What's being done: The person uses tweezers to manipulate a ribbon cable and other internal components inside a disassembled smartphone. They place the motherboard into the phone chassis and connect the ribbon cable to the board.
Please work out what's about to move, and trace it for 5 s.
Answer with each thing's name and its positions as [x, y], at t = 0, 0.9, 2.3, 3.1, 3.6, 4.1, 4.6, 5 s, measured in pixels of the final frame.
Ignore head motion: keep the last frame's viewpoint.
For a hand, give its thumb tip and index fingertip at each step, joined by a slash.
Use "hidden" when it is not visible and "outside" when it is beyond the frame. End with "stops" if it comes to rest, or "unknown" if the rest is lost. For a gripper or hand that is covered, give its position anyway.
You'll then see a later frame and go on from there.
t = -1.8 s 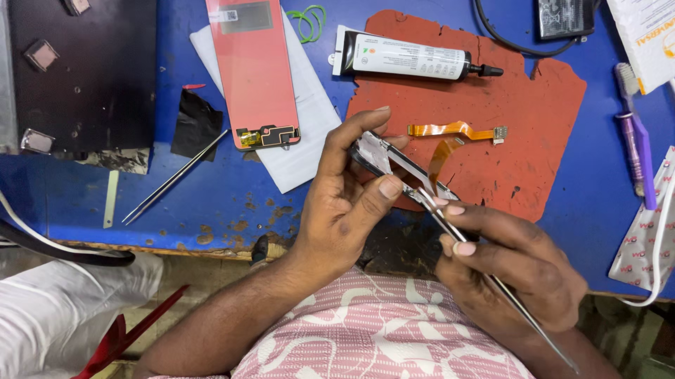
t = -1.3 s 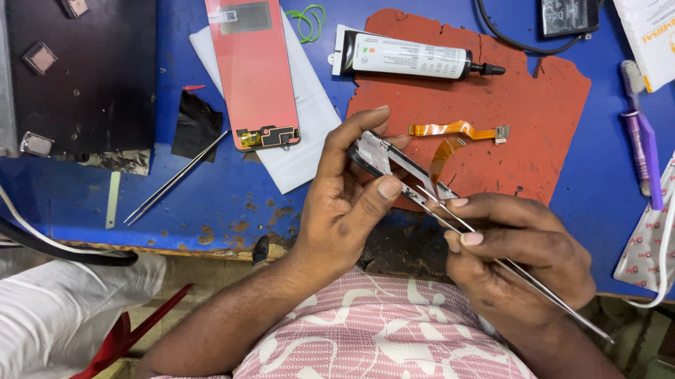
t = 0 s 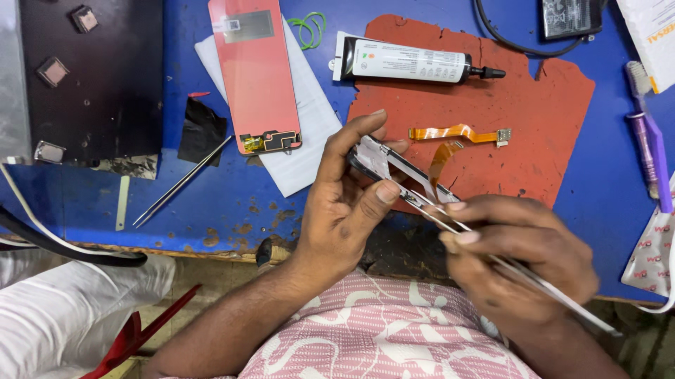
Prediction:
smartphone chassis frame: [407, 183] [417, 185] [422, 176] [420, 174] [422, 175] [420, 178] stops
metal tweezers: [512, 265] [516, 254] [491, 289] [484, 280] [489, 288] [508, 287] [505, 296] [520, 289]
left hand: [395, 187]/[377, 117] [395, 186]/[383, 134] [402, 185]/[388, 132] [401, 183]/[387, 129] [403, 185]/[388, 135] [405, 188]/[388, 138] stops
right hand: [450, 234]/[476, 231] [459, 230]/[489, 229] [426, 252]/[463, 244] [426, 248]/[466, 233] [434, 254]/[476, 242] [439, 248]/[486, 240] [435, 256]/[484, 243] [444, 243]/[495, 240]

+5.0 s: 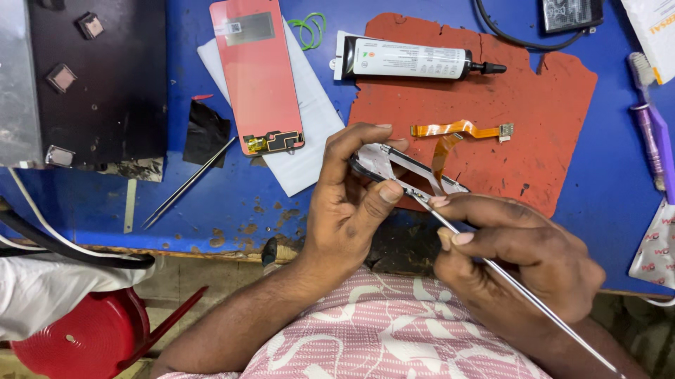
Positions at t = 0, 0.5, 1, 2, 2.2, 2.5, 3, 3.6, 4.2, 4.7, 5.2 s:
smartphone chassis frame: [411, 178] [412, 179] [419, 188] [410, 184] [410, 188] [409, 188] [419, 190] stops
metal tweezers: [514, 282] [511, 295] [620, 246] [442, 190] [507, 193] [470, 240] [462, 287] [454, 290] stops
left hand: [397, 186]/[381, 138] [398, 189]/[382, 138] [395, 190]/[380, 134] [399, 188]/[383, 138] [395, 189]/[379, 136] [391, 192]/[371, 131] [395, 226]/[370, 140] [398, 224]/[375, 147] [396, 224]/[371, 147] stops
right hand: [438, 237]/[487, 233] [435, 243]/[481, 237] [559, 207]/[548, 194] [427, 203]/[434, 189] [459, 188]/[455, 181] [432, 224]/[450, 205] [434, 238]/[453, 224] [428, 241]/[447, 223] stops

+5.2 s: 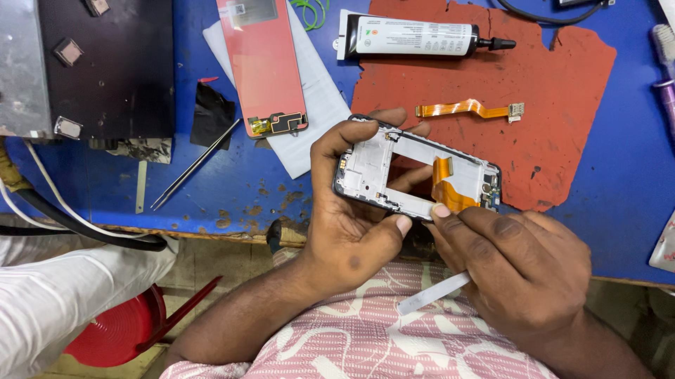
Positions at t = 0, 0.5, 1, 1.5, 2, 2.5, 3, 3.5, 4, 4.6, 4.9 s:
smartphone chassis frame: [418, 173] [416, 173] [417, 178] [441, 163] [417, 168] stops
metal tweezers: [454, 282] [450, 281] [453, 285] [465, 250] [518, 237] [577, 154] [552, 163] [569, 164] [570, 160] [566, 158] [565, 157]
left hand: [398, 218]/[370, 137] [395, 216]/[368, 138] [404, 228]/[367, 138] [352, 199]/[307, 110] [306, 164]/[317, 154] [334, 175]/[344, 164] [414, 163]/[442, 132] [383, 173]/[394, 151] [283, 240]/[297, 217] [303, 188]/[301, 184] [312, 193]/[311, 176]
right hand: [430, 231]/[448, 215] [429, 231]/[444, 214] [431, 237]/[447, 222] [458, 212]/[458, 203] [483, 196]/[487, 184] [576, 168]/[595, 144] [562, 176]/[573, 187] [567, 184]/[572, 194] [565, 164]/[574, 177] [525, 127]/[534, 105] [511, 127]/[514, 104]

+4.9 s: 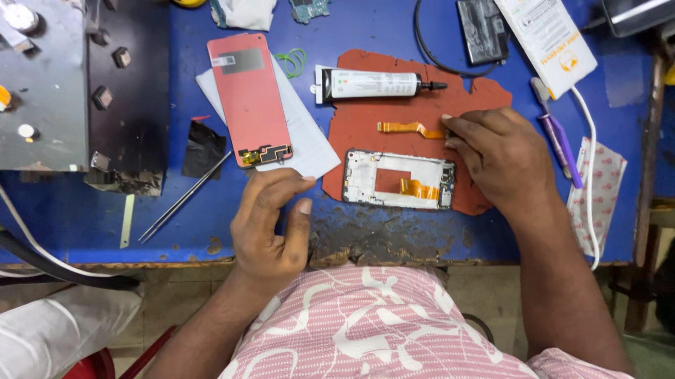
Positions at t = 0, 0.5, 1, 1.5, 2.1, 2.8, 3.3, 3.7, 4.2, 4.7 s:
smartphone chassis frame: [399, 180] [399, 180] [399, 180] [399, 180] [399, 180] [399, 180] [399, 180] [399, 180] [383, 170] [387, 169]
narrow orange ribbon cable with connector: [417, 127] [410, 162] [415, 198] [432, 173] [433, 173] [434, 173] [434, 173] [409, 148] [398, 161] [409, 160]
left hand: [304, 200]/[305, 183] [367, 229]/[363, 184] [405, 196]/[412, 174] [415, 176]/[425, 161] [415, 173]/[422, 157] [417, 173]/[424, 156] [416, 176]/[423, 159] [388, 167]/[394, 156] [332, 174]/[330, 162] [314, 183]/[310, 166]
right hand: [448, 141]/[447, 123] [430, 170]/[431, 163] [419, 198]/[432, 197] [462, 163]/[467, 153] [449, 168]/[452, 153] [450, 169]/[452, 154] [440, 181]/[433, 156] [428, 188]/[427, 157] [426, 211]/[436, 168] [428, 212]/[451, 178]

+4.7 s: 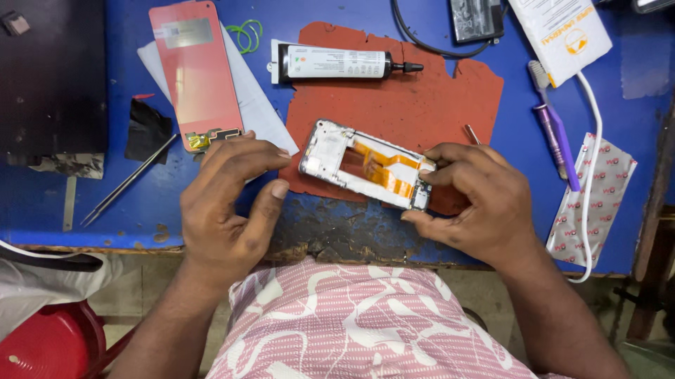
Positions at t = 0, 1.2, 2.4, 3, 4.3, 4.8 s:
smartphone chassis frame: [367, 166] [440, 105] [416, 161] [397, 148] [158, 274] [151, 269]
pink-backed phone display panel: [197, 76] [197, 76] [197, 76] [197, 76] [197, 76] [221, 95]
left hand: [283, 178]/[278, 160] [388, 191]/[381, 182] [337, 164]/[330, 160] [359, 209]/[313, 118] [93, 334]/[115, 229] [98, 320]/[122, 222]
right hand: [411, 214]/[436, 180] [474, 184]/[410, 153] [476, 155]/[494, 157] [440, 160]/[451, 147] [285, 93]/[227, 73] [245, 92]/[191, 80]

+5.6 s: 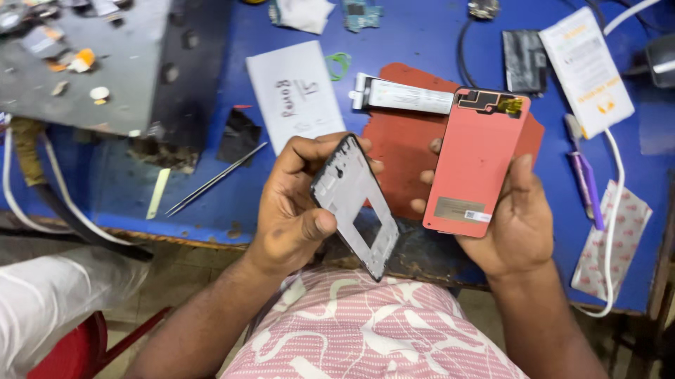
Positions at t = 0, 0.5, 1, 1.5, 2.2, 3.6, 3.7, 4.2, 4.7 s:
smartphone chassis frame: [355, 205] [378, 206] [381, 206] [377, 204] [372, 196] [359, 207] [357, 205] [354, 201] [359, 181]
pink-backed phone display panel: [476, 163] [429, 196] [412, 192] [408, 194] [385, 196] [363, 205] [361, 202] [359, 197] [364, 187]
left hand: [327, 221]/[341, 152] [364, 220]/[362, 155] [368, 224]/[364, 155] [367, 227]/[362, 153] [376, 231]/[367, 152] [333, 162]/[341, 141] [332, 161]/[341, 142] [329, 171]/[345, 135] [368, 181]/[372, 164]
right hand: [532, 161]/[469, 137] [448, 236]/[433, 176] [428, 238]/[417, 183] [425, 242]/[414, 188] [376, 254]/[389, 193] [356, 281]/[368, 191] [349, 270]/[367, 189] [371, 239]/[367, 194] [376, 224]/[356, 203]

